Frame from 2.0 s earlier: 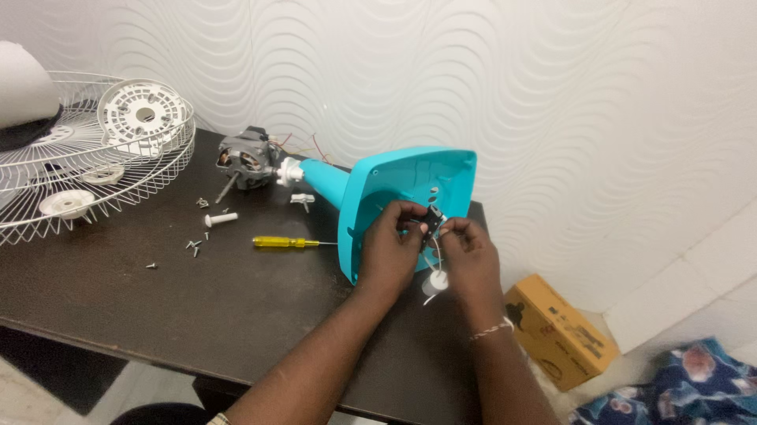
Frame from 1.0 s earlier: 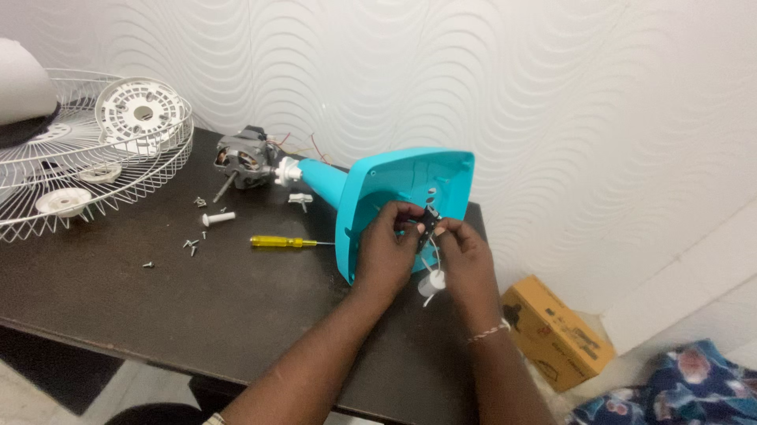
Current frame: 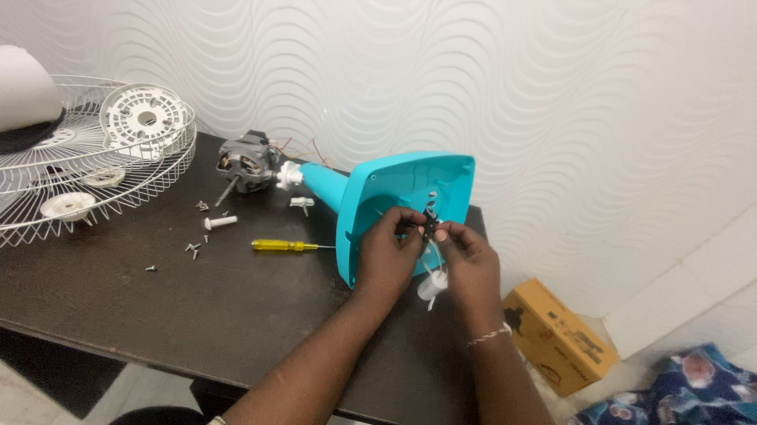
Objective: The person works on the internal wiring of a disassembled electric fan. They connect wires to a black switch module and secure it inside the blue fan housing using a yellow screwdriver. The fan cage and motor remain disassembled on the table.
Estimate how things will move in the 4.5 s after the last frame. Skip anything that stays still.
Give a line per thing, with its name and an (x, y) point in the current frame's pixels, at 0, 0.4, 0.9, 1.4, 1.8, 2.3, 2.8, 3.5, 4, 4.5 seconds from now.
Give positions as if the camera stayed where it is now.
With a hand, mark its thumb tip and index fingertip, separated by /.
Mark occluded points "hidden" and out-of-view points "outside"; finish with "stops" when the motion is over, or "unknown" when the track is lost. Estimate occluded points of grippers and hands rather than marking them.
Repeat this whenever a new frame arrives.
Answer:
left hand: (423, 231)/(420, 222) (418, 232)/(425, 223) (419, 233)/(423, 226) (420, 232)/(423, 224) (415, 231)/(425, 226) (422, 235)/(426, 231) (432, 238)/(421, 234) (430, 241)/(417, 239) (430, 234)/(419, 233) (425, 239)/(420, 212)
right hand: (438, 233)/(434, 231) (442, 234)/(433, 237) (449, 231)/(443, 235) (454, 231)/(452, 232) (447, 232)/(444, 230) (433, 239)/(450, 222) (437, 241)/(451, 225) (437, 238)/(450, 225) (434, 238)/(436, 230) (441, 235)/(441, 232)

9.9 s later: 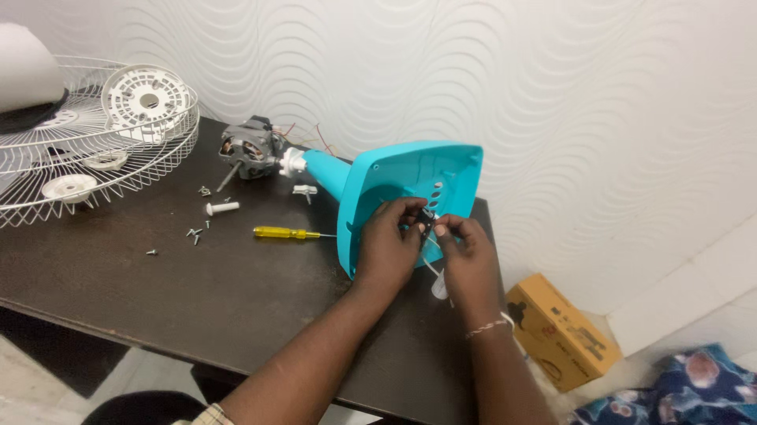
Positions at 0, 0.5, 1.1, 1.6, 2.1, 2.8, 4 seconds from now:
right hand: (438, 229)/(439, 227) (436, 228)/(437, 225) (436, 232)/(437, 227) (436, 232)/(438, 225) (437, 232)/(439, 224) (446, 230)/(443, 230) (465, 235)/(450, 233)

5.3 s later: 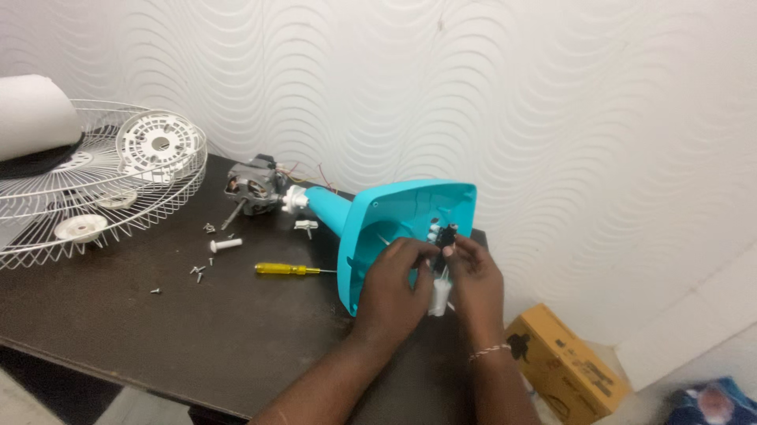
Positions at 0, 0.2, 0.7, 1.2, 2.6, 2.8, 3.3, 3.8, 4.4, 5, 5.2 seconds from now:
left hand: (426, 263)/(433, 251) (429, 270)/(438, 253) (436, 192)/(438, 149) (411, 214)/(413, 190) (415, 226)/(388, 197) (449, 248)/(393, 204) (439, 236)/(391, 210) (445, 235)/(405, 203) (434, 239)/(404, 205) (432, 244)/(406, 207) (437, 239)/(403, 208)
right hand: (447, 251)/(453, 239) (450, 249)/(455, 239) (456, 247)/(457, 239) (448, 248)/(452, 236) (436, 249)/(444, 237) (437, 246)/(441, 235) (439, 245)/(447, 239) (437, 247)/(444, 236) (440, 245)/(445, 234) (426, 257)/(444, 235) (431, 254)/(445, 233)

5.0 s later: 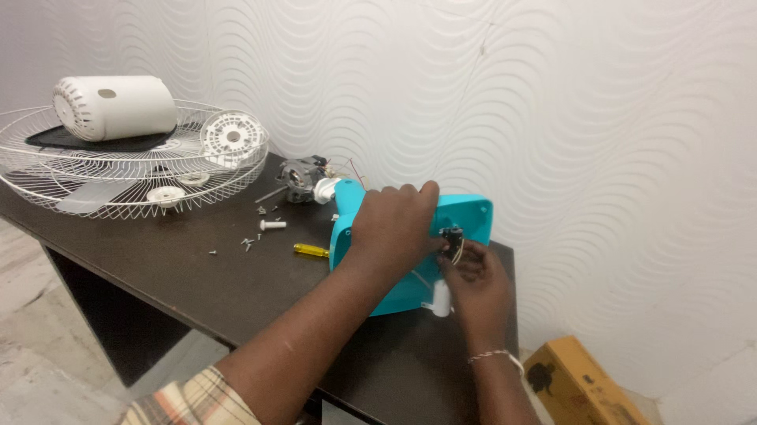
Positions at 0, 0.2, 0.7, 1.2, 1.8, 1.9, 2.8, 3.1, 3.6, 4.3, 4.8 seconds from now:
black switch module with wires: (451, 243) (451, 242) (452, 243) (453, 243) (466, 247) (472, 247) (477, 256) (480, 255) (463, 254) (457, 251) (451, 249)
white cylindrical capacitor: (441, 299) (443, 297) (444, 297) (445, 299) (453, 299) (452, 296) (455, 314) (446, 309) (426, 308) stops
left hand: (442, 248)/(421, 212) (447, 245)/(417, 212) (431, 232)/(423, 208) (428, 226)/(424, 208) (427, 228)/(423, 208) (429, 227)/(424, 208) (426, 223)/(423, 211) (436, 237)/(422, 215) (457, 251)/(423, 214) (463, 248)/(423, 217) (459, 243)/(423, 214)
right hand: (437, 261)/(458, 244) (441, 259)/(459, 243) (443, 258)/(461, 249) (443, 258)/(460, 247) (455, 261)/(474, 251) (459, 260)/(479, 251) (494, 258)/(491, 252) (498, 265)/(478, 261) (476, 269)/(460, 265) (447, 274)/(462, 267) (446, 271)/(458, 270)

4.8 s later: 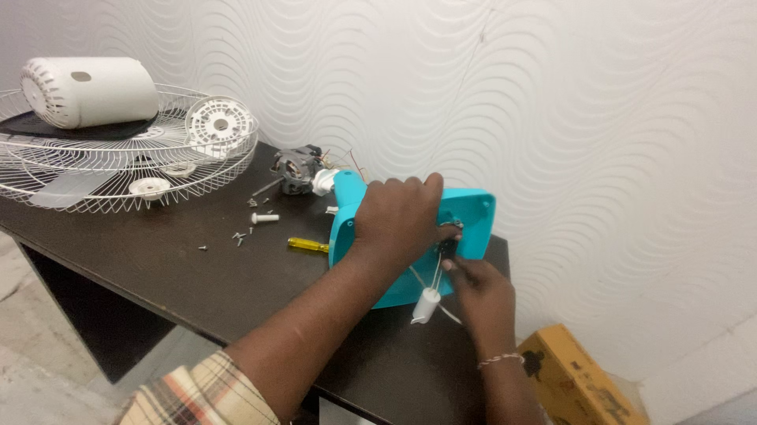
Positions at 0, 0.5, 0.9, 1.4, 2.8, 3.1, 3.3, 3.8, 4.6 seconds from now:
white plastic bolt: (264, 218) (264, 218) (264, 218) (264, 218) (242, 222) (225, 227) stops
left hand: (459, 238)/(422, 208) (459, 236)/(422, 209) (458, 239)/(425, 206) (457, 235)/(437, 215) (460, 246)/(443, 221) (459, 245)/(445, 219) (459, 242)/(444, 217) (460, 243)/(445, 218) (458, 242)/(432, 215)
right hand: (444, 265)/(455, 264) (444, 268)/(455, 264) (484, 259)/(491, 251) (385, 279)/(384, 275) (221, 243)/(206, 233) (289, 224)/(277, 218) (270, 235)/(262, 229) (249, 237)/(242, 229) (250, 240)/(249, 239)

